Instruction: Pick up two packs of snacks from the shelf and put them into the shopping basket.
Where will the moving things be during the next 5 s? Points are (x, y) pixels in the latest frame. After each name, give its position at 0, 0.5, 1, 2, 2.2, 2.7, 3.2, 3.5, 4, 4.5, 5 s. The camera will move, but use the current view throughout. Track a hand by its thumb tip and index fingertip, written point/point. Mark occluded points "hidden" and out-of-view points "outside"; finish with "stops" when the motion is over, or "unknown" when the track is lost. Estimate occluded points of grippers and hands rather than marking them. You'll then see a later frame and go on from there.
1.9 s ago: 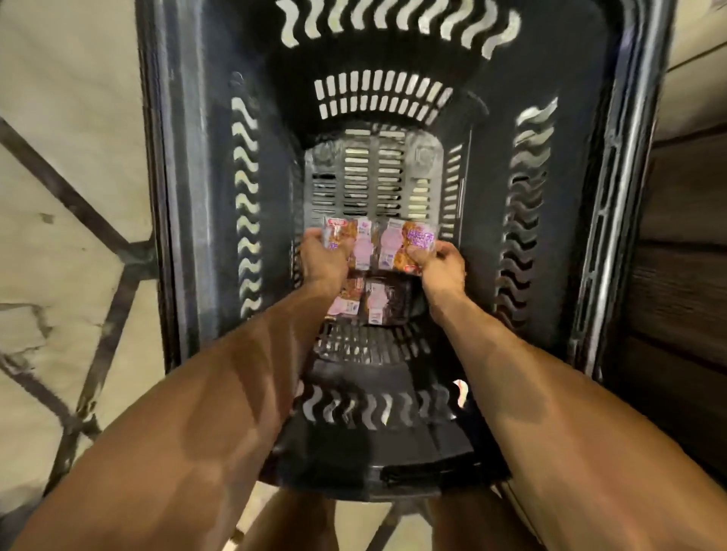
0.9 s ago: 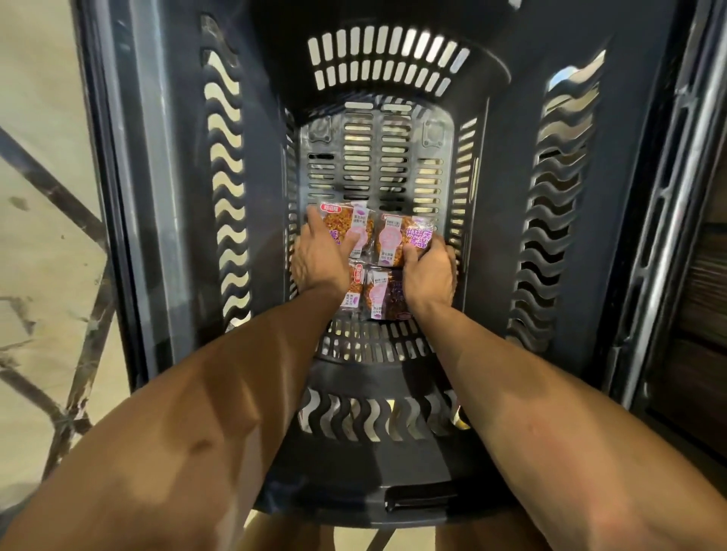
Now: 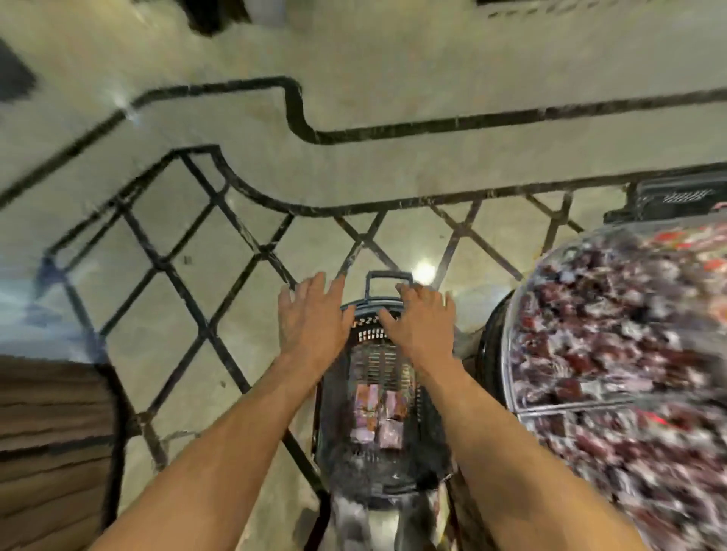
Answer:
left hand: (351, 302)/(338, 274) outside unknown
right hand: (379, 304)/(400, 285) outside unknown

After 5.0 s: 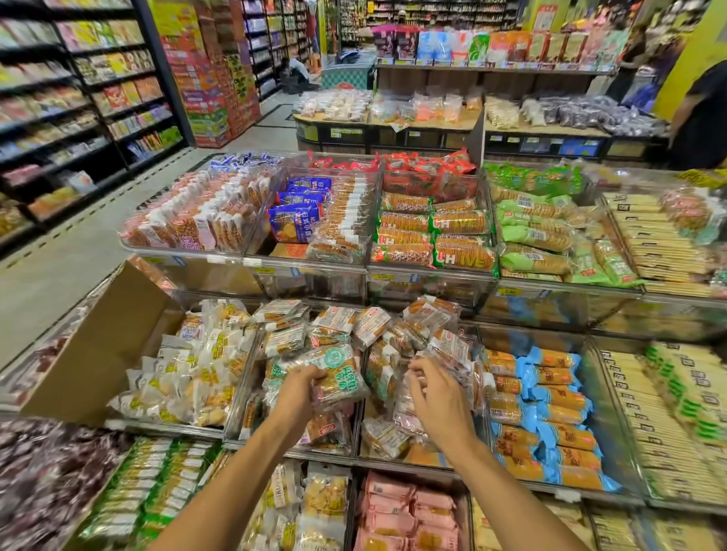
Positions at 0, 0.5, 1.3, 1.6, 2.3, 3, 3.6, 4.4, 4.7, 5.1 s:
green-label snack pack: (333, 374) (312, 386) (327, 390) (323, 393) (334, 384) (503, 482) outside outside outside outside
green-label snack pack: (385, 368) (382, 375) (385, 381) (382, 384) (405, 387) (589, 526) outside outside outside outside
left hand: (328, 375)/(329, 378) (312, 368)/(293, 368) (338, 381)/(312, 373) (336, 378)/(326, 383) (346, 385)/(340, 395) (504, 461)/(484, 470) outside outside outside outside
right hand: (411, 376)/(408, 368) (385, 380)/(401, 365) (383, 385)/(404, 366) (382, 384)/(407, 372) (410, 379)/(434, 377) (604, 524)/(617, 514) outside outside outside outside

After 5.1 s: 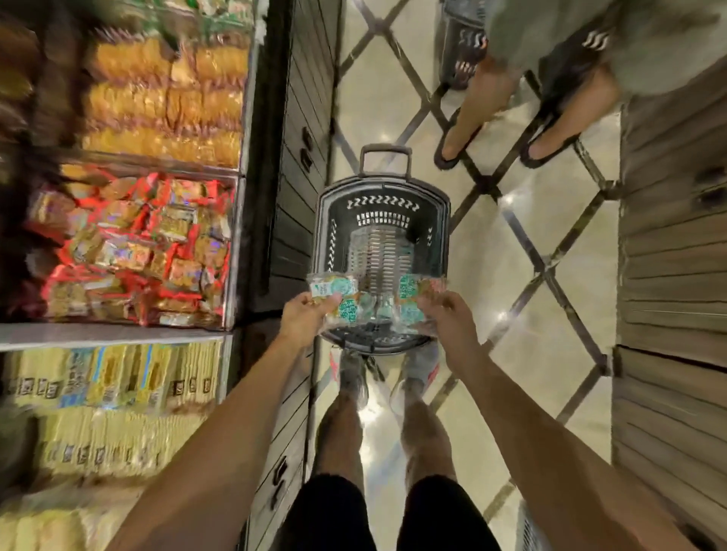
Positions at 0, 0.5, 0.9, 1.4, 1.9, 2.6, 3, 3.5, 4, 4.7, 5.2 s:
green-label snack pack: (335, 299) (360, 296) (362, 285) (367, 273) (369, 275) (368, 276) (368, 276) (368, 276) hidden hidden hidden
green-label snack pack: (417, 301) (396, 303) (395, 291) (389, 276) (391, 278) (390, 276) (390, 276) (390, 276) hidden hidden hidden
left hand: (343, 299)/(326, 301) (359, 299)/(353, 296) (363, 288)/(353, 287) (368, 276)/(358, 272) (371, 278)/(357, 271) (366, 266)/(354, 267) (365, 230)/(352, 227) (323, 57)/(287, 40) unknown
right hand: (417, 302)/(426, 302) (396, 306)/(407, 302) (394, 291)/(403, 289) (389, 276)/(400, 274) (391, 278)/(400, 278) (388, 275)/(407, 268) (385, 229)/(399, 210) (428, 32)/(459, 11) unknown

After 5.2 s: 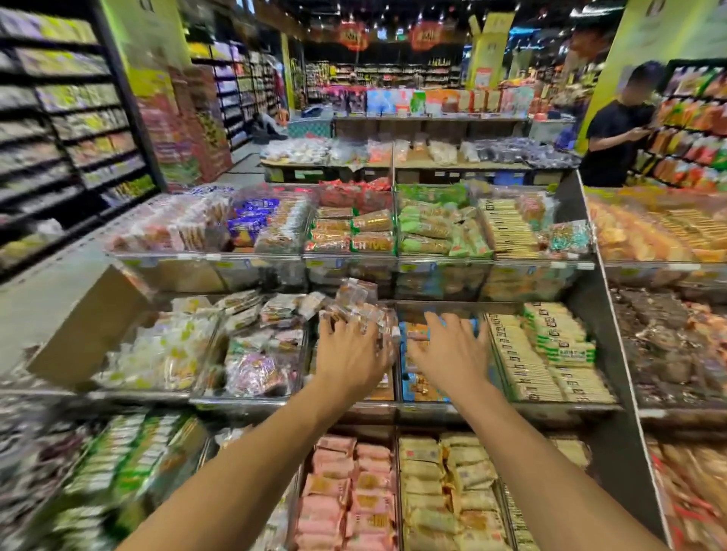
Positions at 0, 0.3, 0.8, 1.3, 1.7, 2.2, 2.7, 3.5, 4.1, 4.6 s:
purple-label snack pack: hidden hidden hidden hidden hidden (382, 295) (404, 315) (409, 317) (386, 318) (319, 350)
purple-label snack pack: hidden hidden hidden hidden hidden hidden hidden (358, 316) (328, 328) (254, 373)
left hand: (389, 341)/(374, 315) (378, 352)/(361, 328) (364, 342)/(349, 326) (327, 342)/(323, 326) (321, 340)/(319, 327) (332, 338)/(333, 325) (351, 341)/(354, 325) (351, 303)/(349, 311) (324, 322)/(323, 334) (242, 373)/(251, 382)
right hand: (409, 336)/(428, 316) (397, 331)/(413, 312) (383, 337)/(404, 318) (354, 327)/(367, 304) (363, 302)/(370, 291) (389, 287)/(399, 285) (402, 307)/(412, 310) (404, 304)/(420, 313) (384, 310)/(389, 313) (315, 339)/(319, 341)

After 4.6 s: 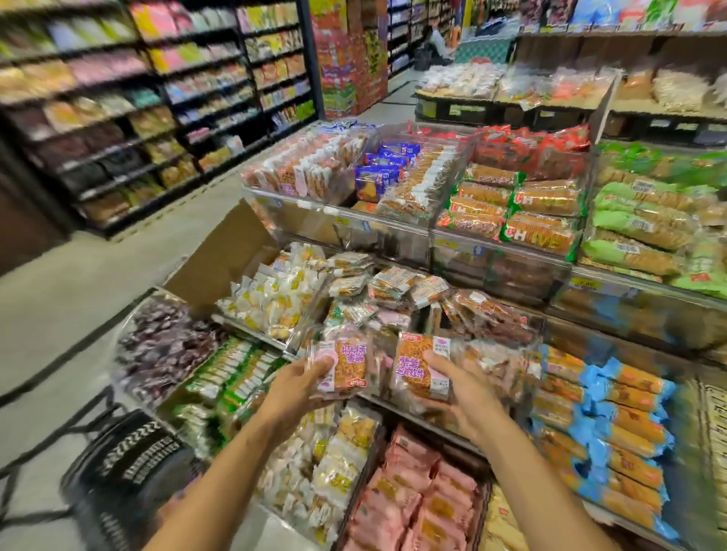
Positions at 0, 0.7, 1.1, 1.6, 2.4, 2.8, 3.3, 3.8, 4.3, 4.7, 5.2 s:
purple-label snack pack: (423, 366) (133, 439) (17, 472) outside (55, 456) (120, 473) (176, 485) (193, 503) (200, 506) (200, 506) (189, 500)
purple-label snack pack: (342, 365) (41, 488) outside outside (17, 497) (98, 505) (159, 510) (179, 526) (177, 525) (178, 524) (161, 515)
left hand: (329, 362)/(337, 372) (26, 487)/(57, 485) outside outside (4, 504)/(13, 502) (88, 506)/(91, 515) (152, 513)/(152, 520) (172, 529)/(168, 539) (167, 529)/(167, 536) (172, 528)/(167, 536) (127, 489)/(122, 489)
right hand: (421, 354)/(425, 350) (109, 442)/(160, 420) (13, 468)/(32, 460) outside/(6, 445) (54, 455)/(65, 450) (122, 474)/(127, 471) (178, 487)/(182, 481) (194, 503)/(202, 497) (199, 505)/(211, 498) (199, 504)/(216, 491) (157, 483)/(156, 470)

